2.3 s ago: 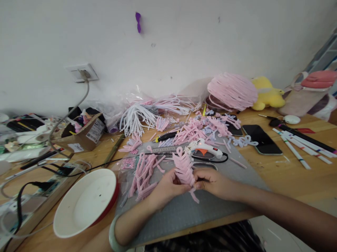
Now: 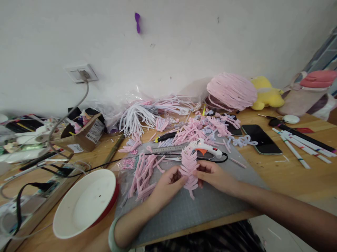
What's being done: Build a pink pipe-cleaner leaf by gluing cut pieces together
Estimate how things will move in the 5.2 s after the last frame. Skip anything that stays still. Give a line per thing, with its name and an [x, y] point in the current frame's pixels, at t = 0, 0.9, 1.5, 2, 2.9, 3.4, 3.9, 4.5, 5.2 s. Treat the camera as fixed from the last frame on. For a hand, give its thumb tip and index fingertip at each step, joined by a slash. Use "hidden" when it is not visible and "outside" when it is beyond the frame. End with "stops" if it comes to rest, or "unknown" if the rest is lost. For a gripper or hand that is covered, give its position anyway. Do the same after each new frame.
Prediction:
pink pipe-cleaner leaf: [189, 170] [192, 166] [191, 167] [192, 166] [193, 196] [204, 198] [203, 195] [201, 195] [201, 197]
left hand: [190, 177]/[188, 177] [190, 178]/[184, 182] [195, 184]/[196, 181] [196, 182]/[193, 178] [178, 180]/[185, 177] [182, 192]/[193, 189] [187, 183]/[187, 189] [188, 177]/[180, 187] [194, 185]/[182, 194]
right hand: [192, 173]/[192, 174] [191, 175]/[192, 174] [191, 176]/[190, 173] [191, 174]/[192, 174] [197, 204]/[194, 197] [193, 193]/[194, 193] [192, 190]/[203, 189] [190, 191]/[202, 190] [190, 196]/[202, 194]

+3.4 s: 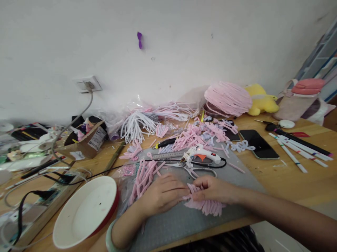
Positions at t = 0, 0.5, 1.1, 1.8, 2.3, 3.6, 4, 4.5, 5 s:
pink pipe-cleaner leaf: [203, 204] [202, 200] [201, 200] [200, 203] [200, 198] [229, 107] [219, 117] [217, 120] [219, 110]
left hand: [182, 197]/[193, 195] [187, 188]/[187, 195] [187, 183]/[179, 192] [193, 191]/[182, 200] [184, 176]/[178, 190] [185, 174]/[183, 188] [185, 172]/[182, 188] [183, 171]/[181, 185] [183, 171]/[181, 185]
right hand: [192, 198]/[194, 199] [191, 195]/[203, 194] [190, 196]/[201, 196] [189, 202]/[201, 200] [190, 193]/[199, 193] [223, 101]/[225, 102] [215, 108]/[217, 108] [209, 110]/[213, 110] [211, 104]/[216, 104]

